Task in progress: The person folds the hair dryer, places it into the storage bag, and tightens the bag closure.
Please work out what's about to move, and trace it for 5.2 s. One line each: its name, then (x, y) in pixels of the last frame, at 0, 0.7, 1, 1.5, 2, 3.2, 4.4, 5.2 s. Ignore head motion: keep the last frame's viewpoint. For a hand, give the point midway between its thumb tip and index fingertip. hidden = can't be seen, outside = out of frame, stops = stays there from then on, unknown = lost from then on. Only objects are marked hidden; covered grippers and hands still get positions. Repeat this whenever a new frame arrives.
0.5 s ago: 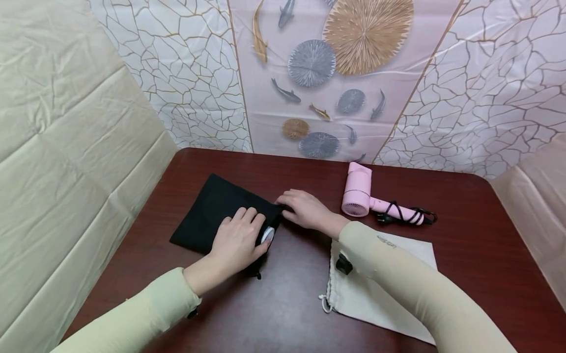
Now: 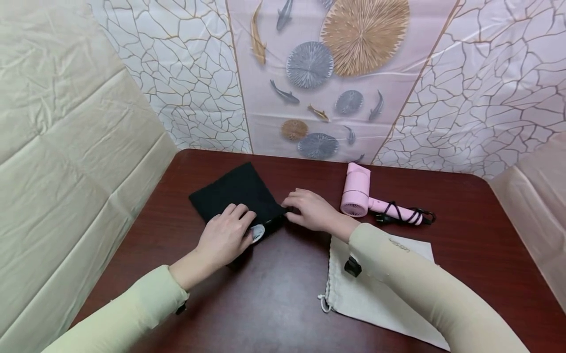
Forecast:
black drawstring bag: (235, 199) (263, 189) (265, 190) (269, 191) (267, 194) (267, 197) (265, 187) (268, 189)
left hand: (256, 223) (250, 215) (254, 215) (251, 212) (231, 219) (226, 221) (206, 189) (183, 187)
right hand: (290, 211) (288, 218) (288, 217) (288, 220) (292, 228) (300, 241) (317, 193) (356, 212)

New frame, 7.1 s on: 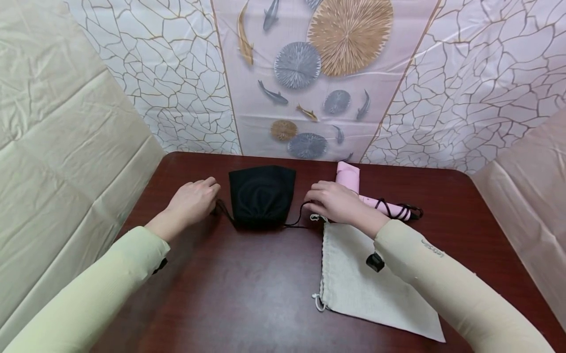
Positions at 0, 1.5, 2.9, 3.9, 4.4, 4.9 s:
pink folding hair dryer: (359, 195) (359, 195) (348, 195) (346, 196) (346, 201) (347, 202)
left hand: (218, 195) (244, 202) (243, 216) (244, 220) stops
right hand: (311, 205) (365, 209) (355, 187) (348, 192) (349, 191) (355, 196)

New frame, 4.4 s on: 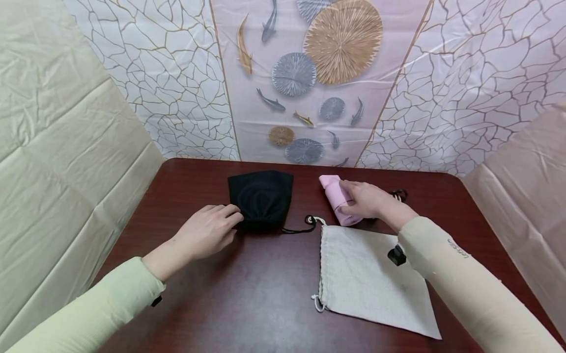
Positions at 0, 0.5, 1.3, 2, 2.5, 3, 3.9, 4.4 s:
pink folding hair dryer: (342, 202) (343, 203) (344, 202) (343, 200) (344, 200) (343, 201) (353, 207) (350, 211)
right hand: (345, 194) (351, 198) (347, 198) (341, 197) (343, 200) (341, 199) (350, 212) (349, 216)

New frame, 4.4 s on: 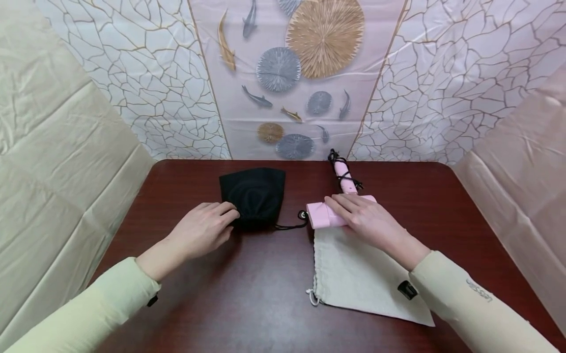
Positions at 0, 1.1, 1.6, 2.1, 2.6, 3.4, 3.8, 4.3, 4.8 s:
pink folding hair dryer: (340, 205) (316, 221) (312, 229) (307, 233) (307, 233) (306, 229) (302, 220) stops
left hand: (241, 221) (267, 197) (295, 191) (304, 204) (301, 206) (299, 204) (299, 199) (296, 195) (293, 197)
right hand: (339, 210) (320, 232) (315, 241) (311, 248) (310, 249) (311, 241) (309, 234) (310, 231) (314, 231)

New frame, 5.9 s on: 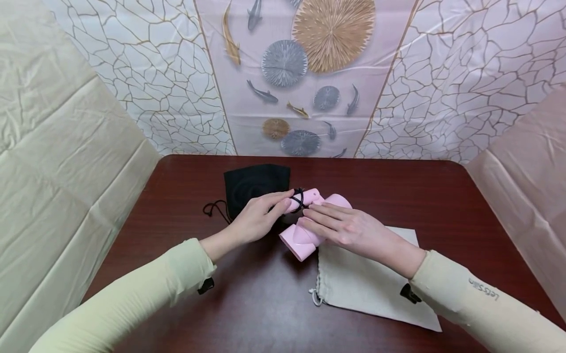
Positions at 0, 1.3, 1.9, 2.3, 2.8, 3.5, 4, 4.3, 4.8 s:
pink folding hair dryer: (308, 219) (300, 218) (289, 228) (285, 244) (279, 261) (278, 260) (282, 259) stops
cream drawstring bag: (371, 274) (371, 274) (371, 274) (371, 274) (371, 274) (371, 274) (371, 274) (368, 270) (368, 258)
left hand: (297, 194) (289, 200) (264, 216) (260, 229) (257, 239) (263, 249) (280, 248) (293, 249) (300, 249)
right hand: (319, 223) (312, 219) (301, 230) (296, 245) (290, 261) (291, 262) (326, 249) (337, 244) (342, 240)

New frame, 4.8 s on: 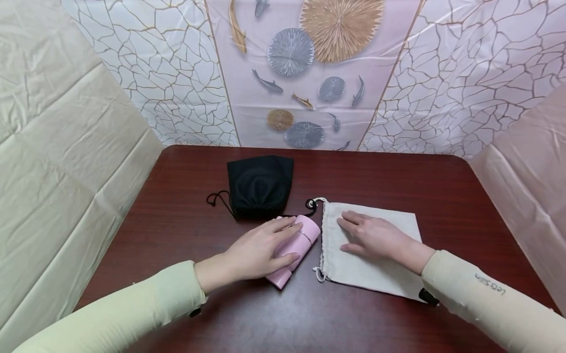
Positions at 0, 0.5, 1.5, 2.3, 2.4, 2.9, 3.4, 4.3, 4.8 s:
pink folding hair dryer: (288, 249) (288, 248) (286, 245) (284, 241) (285, 241) (285, 241) (286, 240) (298, 228) (311, 236)
cream drawstring bag: (371, 249) (374, 238) (379, 237) (379, 236) (379, 236) (379, 235) (379, 236) (353, 197) (340, 196)
left hand: (304, 240) (305, 242) (307, 246) (305, 239) (304, 239) (310, 239) (311, 237) (314, 230) (330, 236)
right hand: (345, 232) (351, 227) (339, 237) (357, 234) (357, 234) (357, 233) (362, 227) (362, 174) (349, 182)

